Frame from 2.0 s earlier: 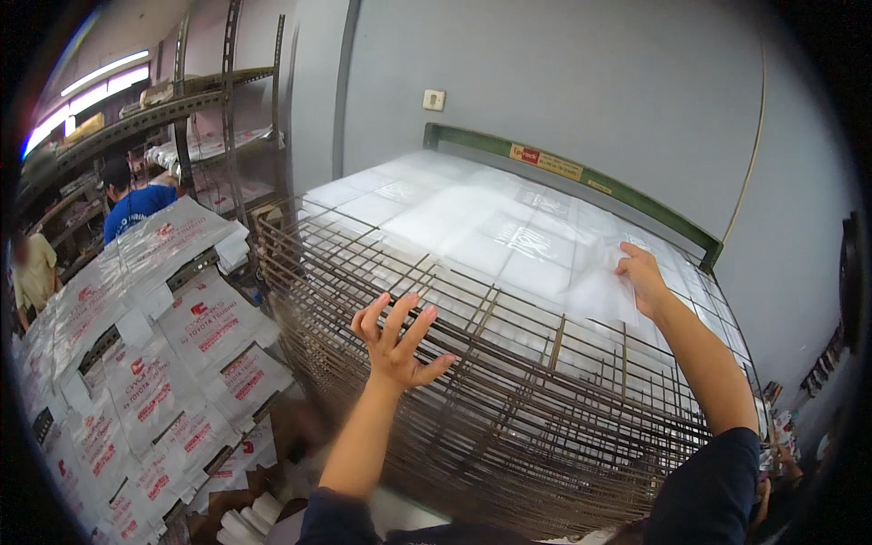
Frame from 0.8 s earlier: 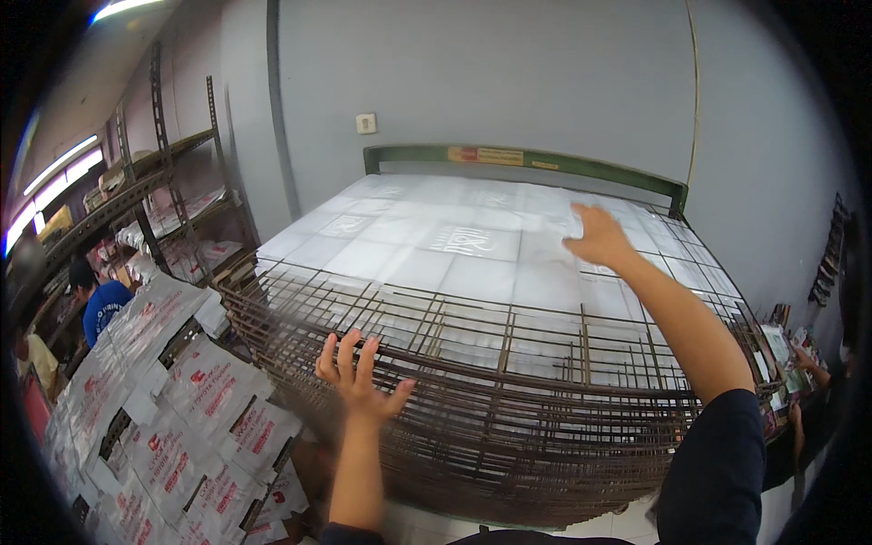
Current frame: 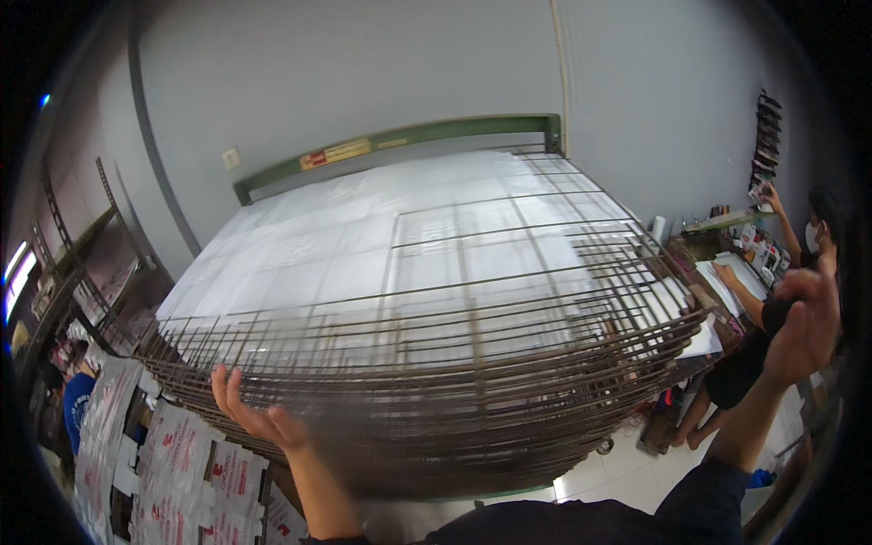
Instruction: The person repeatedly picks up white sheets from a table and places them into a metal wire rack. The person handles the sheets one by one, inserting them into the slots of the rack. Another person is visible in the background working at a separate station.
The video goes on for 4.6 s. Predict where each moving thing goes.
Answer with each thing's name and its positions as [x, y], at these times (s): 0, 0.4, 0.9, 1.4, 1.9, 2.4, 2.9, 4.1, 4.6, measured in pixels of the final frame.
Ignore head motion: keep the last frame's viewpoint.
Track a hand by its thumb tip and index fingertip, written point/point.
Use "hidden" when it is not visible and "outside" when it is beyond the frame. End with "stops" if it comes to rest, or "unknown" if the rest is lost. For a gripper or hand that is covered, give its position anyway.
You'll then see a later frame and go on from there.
white plastic sheet with logo: hidden [737, 271] [668, 318] [668, 306] [743, 184] [539, 16] [366, 41] [475, 235] [466, 239]
left hand: [271, 415]/[237, 373] [574, 401]/[522, 342] [604, 391]/[528, 340] [602, 404]/[531, 342] [607, 407]/[573, 343] [306, 390]/[265, 363] [320, 394]/[281, 365] [321, 413]/[272, 380] [320, 415]/[272, 384]
right hand: [796, 290]/[811, 252] [703, 325]/[695, 325] [677, 347]/[661, 349] [691, 324]/[707, 324] [748, 111]/[742, 86] outside outside [563, 201]/[542, 185] [560, 206]/[546, 193]

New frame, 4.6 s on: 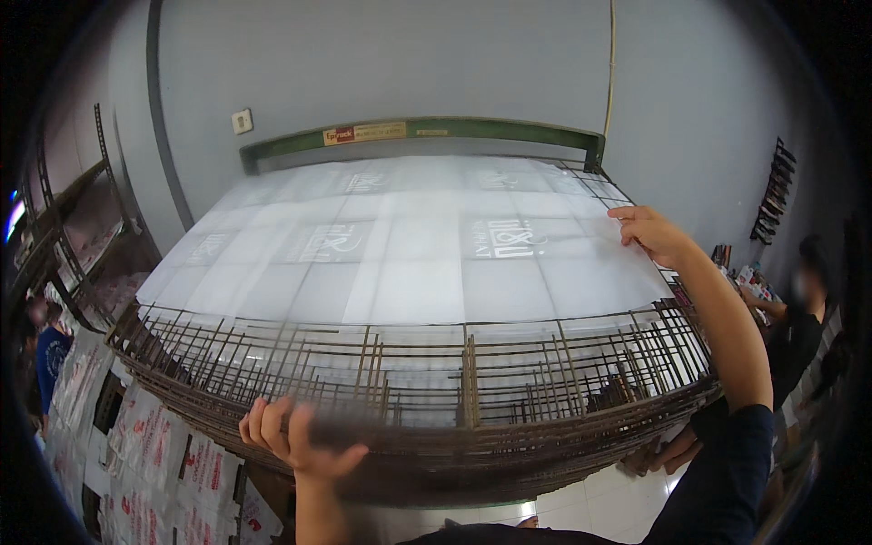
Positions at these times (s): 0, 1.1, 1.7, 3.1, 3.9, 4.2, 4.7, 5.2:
white plastic sheet with logo: [732, 320] [732, 320] [732, 320] [669, 412] [779, 333] [772, 220] [669, 120] [617, 114]
left hand: [367, 446]/[303, 407] [349, 461]/[279, 411] [659, 433]/[629, 383] [659, 422]/[652, 432] [788, 325]/[785, 320] [816, 223]/[813, 226] [706, 59]/[713, 71] [608, 86]/[596, 76]
right hand: [628, 238]/[610, 220] [825, 280]/[826, 261] [688, 404]/[678, 407] [701, 443]/[695, 441] [828, 328]/[820, 314] [842, 246]/[833, 227] [789, 123]/[772, 109] [710, 132]/[693, 120]

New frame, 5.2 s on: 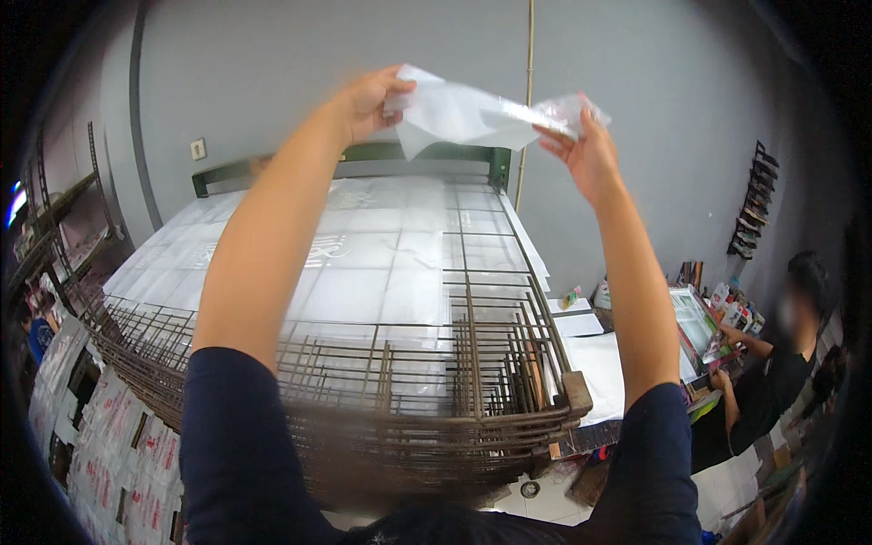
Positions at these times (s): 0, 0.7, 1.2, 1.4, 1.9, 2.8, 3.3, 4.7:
white plastic sheet with logo: [480, 116] [459, 216] [457, 218] [460, 218] [484, 226] stops
white plastic sheet with logo: [690, 348] [690, 348] [690, 348] [690, 348] [690, 348] [690, 348] [612, 372] [621, 284]
left hand: [415, 89]/[417, 82] [383, 233]/[378, 205] [334, 205]/[315, 172] [324, 201]/[305, 168] [333, 332]/[309, 240] [509, 479]/[492, 448] [514, 468]/[491, 438] [612, 422]/[565, 399]
right hand: [585, 111]/[570, 102] [545, 241]/[554, 226] [538, 244]/[541, 231] [538, 240]/[541, 229] [595, 260]/[608, 246] [582, 471]/[586, 470] [591, 419]/[599, 405] [589, 268]/[589, 259]

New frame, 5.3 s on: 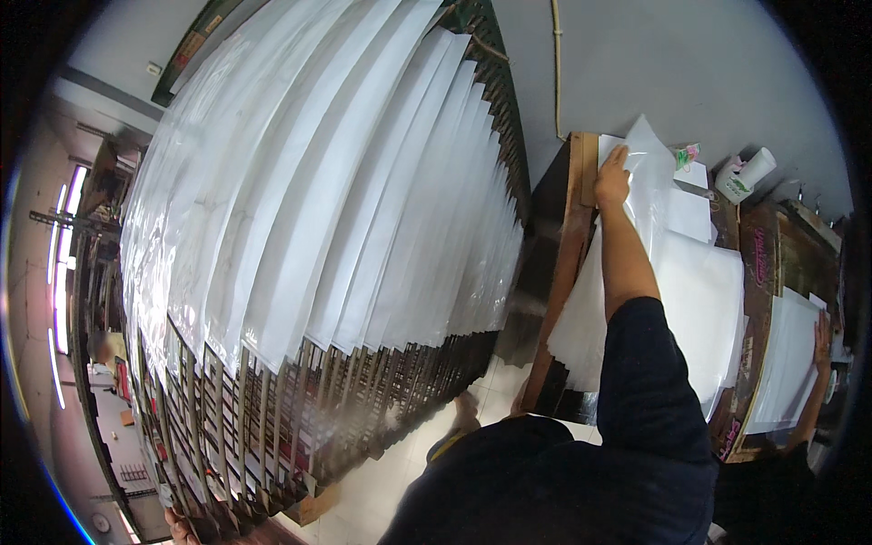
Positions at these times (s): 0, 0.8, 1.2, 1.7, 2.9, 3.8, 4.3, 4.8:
white plastic sheet with logo: [650, 184] [760, 154] [703, 180] [658, 163] [658, 179] stops
white plastic sheet: [788, 361] [788, 361] [788, 361] [788, 361] [788, 361] [788, 361] [788, 361] [670, 314]
left hand: outside/[171, 526] [231, 540]/[187, 532] outside/[191, 531] outside/[190, 529] outside [249, 502]/[182, 466] [236, 516]/[172, 468] [226, 496]/[172, 463]
right hand: [606, 171]/[622, 146] [763, 87]/[757, 51] [648, 153]/[651, 131] [602, 174]/[606, 148] [513, 398]/[508, 379] [550, 411]/[558, 400] [574, 366]/[592, 346] [613, 366]/[633, 347]

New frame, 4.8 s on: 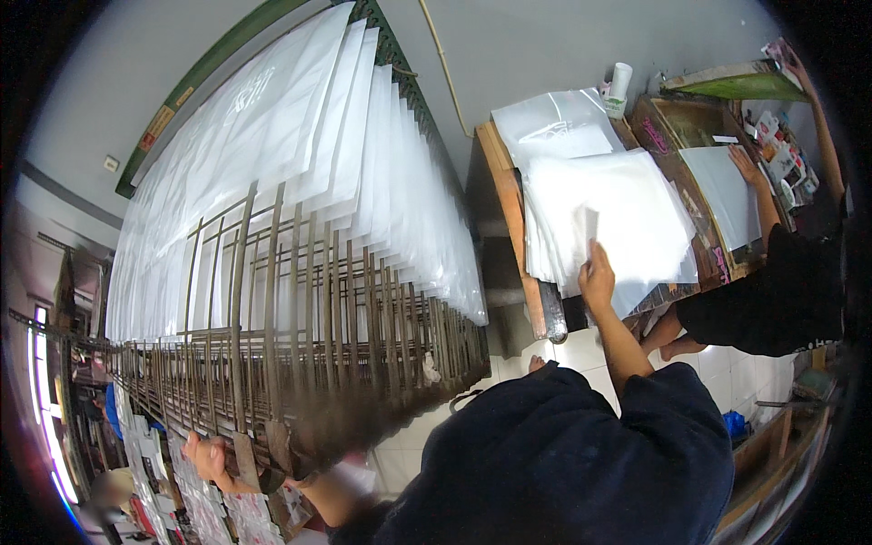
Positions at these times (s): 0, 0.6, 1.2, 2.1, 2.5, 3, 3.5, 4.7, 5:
white plastic sheet: [613, 218] [655, 163] [613, 198] [611, 209] [609, 213] [615, 218] stops
left hand: [284, 470]/[207, 447] [264, 479]/[202, 462] [280, 472]/[207, 458] [285, 474]/[207, 456] [288, 473]/[208, 454] [291, 465]/[208, 443] [309, 458]/[220, 432] [302, 462]/[206, 420] [282, 471]/[200, 421]
right hand: [588, 264]/[595, 241] [625, 138]/[626, 116] [543, 200]/[540, 175] [531, 180]/[535, 165] [526, 181]/[530, 167] [488, 234]/[484, 208] [507, 349]/[502, 336] [616, 321]/[611, 317] [618, 326]/[617, 320]

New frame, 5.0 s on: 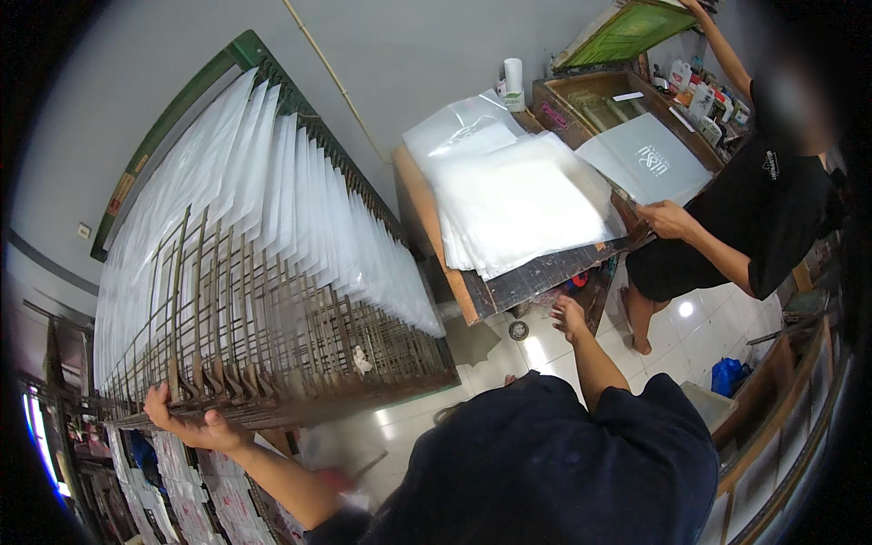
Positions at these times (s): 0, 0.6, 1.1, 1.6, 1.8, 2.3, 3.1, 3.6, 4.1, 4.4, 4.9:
white plastic sheet with logo: [646, 163] [608, 198] [571, 256] [564, 232] [567, 256] [567, 256] [567, 256] [564, 259] [563, 249] [562, 250] [551, 252]
left hand: [211, 413]/[159, 385] [197, 412]/[156, 386] [194, 409]/[157, 388] [194, 407]/[154, 388] [194, 409]/[153, 388] [196, 414]/[155, 389] [197, 413]/[155, 390] [195, 413]/[155, 390] [200, 408]/[154, 386] [204, 407]/[156, 386] [228, 386]/[160, 385]
right hand: [559, 299]/[559, 294] [578, 218]/[566, 219] [534, 251]/[506, 241] [518, 215]/[502, 206] [494, 240]/[484, 239] [492, 228]/[486, 229] [529, 294]/[532, 293] [579, 274]/[590, 271] [582, 265]/[598, 264] [579, 264]/[590, 266] [578, 302]/[578, 305]

